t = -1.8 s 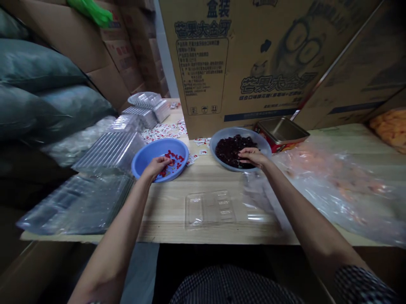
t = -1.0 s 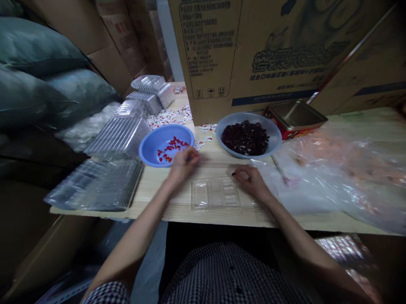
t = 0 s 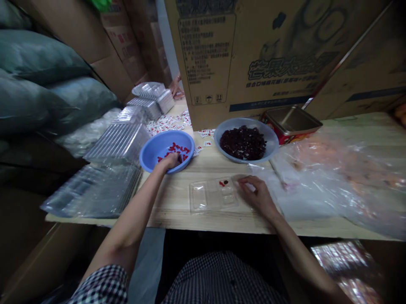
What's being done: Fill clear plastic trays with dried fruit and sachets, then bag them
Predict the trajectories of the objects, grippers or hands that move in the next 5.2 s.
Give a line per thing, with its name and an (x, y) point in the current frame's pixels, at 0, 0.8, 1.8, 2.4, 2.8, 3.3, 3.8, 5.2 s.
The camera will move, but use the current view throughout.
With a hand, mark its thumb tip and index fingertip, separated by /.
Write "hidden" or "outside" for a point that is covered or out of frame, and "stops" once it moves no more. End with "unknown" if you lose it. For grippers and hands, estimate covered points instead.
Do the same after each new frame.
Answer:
small red fruit piece: hidden (169, 151) (221, 191) stops
left hand: (180, 165)/(181, 164) (170, 149)/(168, 150) (175, 166)/(170, 156) (174, 158)/(175, 156) (180, 158)/(182, 158) (189, 154)/(187, 149) (234, 200)/(235, 204) (195, 186)/(199, 179)
right hand: (243, 182)/(239, 182) (244, 151)/(244, 150) (241, 191)/(238, 190) (241, 204)/(238, 205) (243, 204)/(239, 204) (246, 209)/(242, 208) (241, 201)/(236, 200) (295, 162)/(290, 158)

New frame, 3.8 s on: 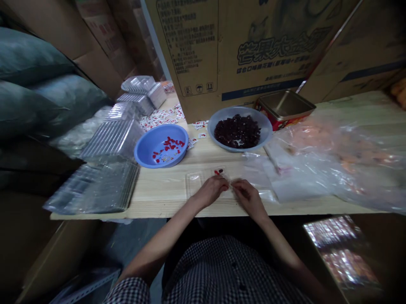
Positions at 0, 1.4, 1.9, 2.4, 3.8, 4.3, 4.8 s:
left hand: (229, 188)/(230, 192) (191, 177)/(194, 170) (200, 146)/(198, 138) (194, 153)/(197, 151) (184, 170)/(185, 164) unknown
right hand: (235, 188)/(231, 188) (286, 147)/(281, 143) (220, 164)/(216, 163) (203, 142)/(199, 141) (302, 164)/(302, 154) (357, 163)/(356, 163) (353, 165)/(353, 166)

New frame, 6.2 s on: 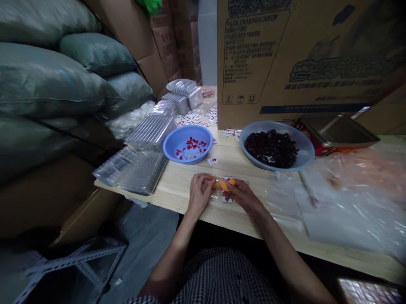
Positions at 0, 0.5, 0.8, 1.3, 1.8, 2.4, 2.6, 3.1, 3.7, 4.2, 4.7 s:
clear plastic compartment tray: (223, 191) (223, 191) (223, 191) (223, 191) (223, 191) (223, 191) (223, 191) (223, 191) (225, 186) (232, 201) (224, 199)
clear plastic tray lid: hidden hidden hidden hidden (146, 173) (176, 168) (201, 218) (225, 192) (225, 187) (233, 201) (225, 199)
orange mango-shaped pieces: (225, 184) (213, 186) (213, 184) (211, 186) (211, 186) (211, 186) (211, 186) (211, 186) (212, 183) (216, 199) (210, 203)
small red fruit piece: (237, 181) (237, 181) (237, 181) (237, 181) (237, 181) (237, 181) (237, 181) (237, 181) (236, 179) (245, 191) (233, 183)
dark dried fruit piece: (242, 181) (242, 181) (242, 181) (242, 181) (242, 181) (242, 181) (242, 181) (242, 181) (240, 179) (250, 193) (239, 183)
small bunch of red fruit pieces: (241, 198) (241, 198) (241, 198) (241, 198) (241, 198) (241, 198) (241, 198) (241, 198) (237, 195) (249, 213) (244, 201)
small white and red sachet: (226, 180) (226, 180) (226, 180) (226, 180) (226, 180) (226, 180) (226, 180) (226, 180) (225, 179) (233, 190) (222, 188)
small white and red sachet: (226, 198) (226, 198) (226, 198) (226, 198) (226, 198) (226, 198) (226, 198) (226, 198) (224, 193) (233, 211) (229, 208)
left hand: (214, 182)/(213, 181) (210, 190)/(209, 189) (209, 186)/(211, 184) (235, 198)/(233, 177) (149, 171)/(148, 171) (166, 187)/(169, 193) (198, 195)/(200, 199) (209, 186)/(207, 177) (208, 173)/(207, 174) (216, 192)/(214, 186) (217, 204)/(217, 196)
right hand: (226, 184)/(224, 185) (223, 187)/(221, 185) (219, 186)/(211, 180) (238, 173)/(224, 173) (210, 191)/(206, 182) (224, 185)/(227, 167) (235, 182)/(233, 170) (255, 191)/(257, 195) (244, 190)/(248, 181) (252, 199)/(256, 189) (286, 202)/(288, 195)

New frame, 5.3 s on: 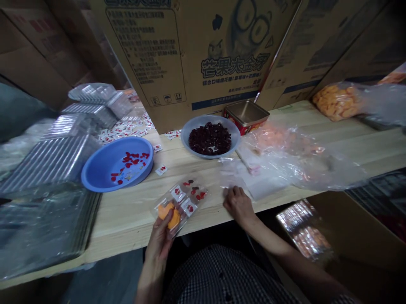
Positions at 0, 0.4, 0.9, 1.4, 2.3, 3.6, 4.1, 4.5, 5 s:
clear plastic compartment tray: (182, 202) (184, 202) (185, 204) (197, 196) (198, 204) (215, 211) (217, 210) (219, 211) (215, 204)
clear plastic tray lid: (182, 202) (184, 202) (184, 204) (197, 196) (198, 204) (215, 211) (216, 210) (219, 212) (215, 204)
small clear plastic bag: (233, 176) (233, 174) (236, 176) (236, 176) (234, 179) (236, 184) (233, 190) (232, 196) (223, 197)
orange mango-shaped pieces: (169, 215) (170, 214) (171, 217) (185, 209) (185, 217) (203, 223) (205, 219) (208, 220) (199, 215)
small red fruit piece: (186, 184) (187, 184) (187, 186) (201, 179) (201, 188) hidden hidden hidden hidden
dark dried fruit piece: (190, 182) (192, 182) (192, 184) (205, 176) (207, 185) hidden hidden hidden hidden
small red fruit piece: (193, 192) (195, 192) (195, 194) (209, 188) (209, 196) hidden hidden hidden hidden
dark dried fruit piece: (196, 188) (197, 189) (198, 190) (211, 183) (211, 192) hidden hidden hidden hidden
small bunch of red fruit pieces: (200, 196) (202, 196) (202, 198) (216, 191) (216, 201) (230, 209) (231, 207) (232, 205) (233, 203)
small white and red sachet: (178, 193) (179, 194) (179, 195) (193, 188) (193, 196) (211, 202) (214, 201) (216, 202) (211, 199)
small white and red sachet: (189, 208) (191, 208) (192, 210) (205, 203) (206, 212) (223, 219) (224, 219) (223, 214) (222, 208)
left hand: (173, 213)/(173, 204) (176, 214)/(175, 204) (176, 216)/(175, 207) (190, 207)/(188, 200) (192, 215)/(189, 208) (208, 221)/(205, 215) (212, 217)/(208, 211) (213, 217)/(212, 213) (208, 218)/(208, 214)
right hand: (230, 198)/(231, 195) (231, 195)/(231, 190) (236, 196)/(236, 201) (230, 194)/(236, 203) (229, 200)/(228, 202) (226, 186)/(225, 188) (221, 194)/(218, 197) (222, 201)/(217, 204) (211, 222)/(207, 225)

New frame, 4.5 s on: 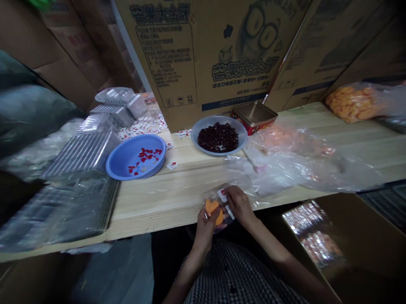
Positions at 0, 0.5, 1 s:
clear plastic compartment tray: (225, 203) (222, 196) (220, 190)
clear plastic tray lid: (225, 203) (222, 196) (220, 190)
small clear plastic bag: (238, 190) (229, 190) (221, 188)
orange mango-shaped pieces: (214, 211) (206, 205) (211, 201)
small bunch of red fruit pieces: (237, 199) (239, 197) (234, 185)
small white and red sachet: (223, 194) (217, 191) (215, 184)
small white and red sachet: (229, 206) (228, 201) (227, 196)
left hand: (219, 207)/(218, 205) (214, 208)/(214, 205) (206, 213)/(203, 220)
right hand: (228, 195)/(224, 197) (217, 211)/(213, 215) (206, 218)/(204, 222)

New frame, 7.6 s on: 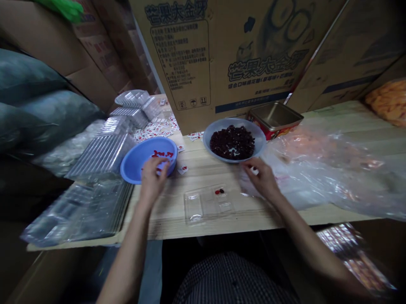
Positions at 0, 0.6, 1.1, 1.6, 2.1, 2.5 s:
small bunch of red fruit pieces: hidden hidden hidden hidden (175, 168) (193, 186)
left hand: (169, 166)/(169, 162) (170, 167)/(168, 169) (221, 203)/(221, 203) (168, 175)/(165, 168) (178, 174)/(176, 172) (193, 189)/(191, 183)
right hand: (244, 167)/(240, 166) (235, 157)/(234, 156) (225, 196)/(226, 199) (232, 201)/(228, 203) (230, 206)/(225, 206) (231, 207)/(228, 207)

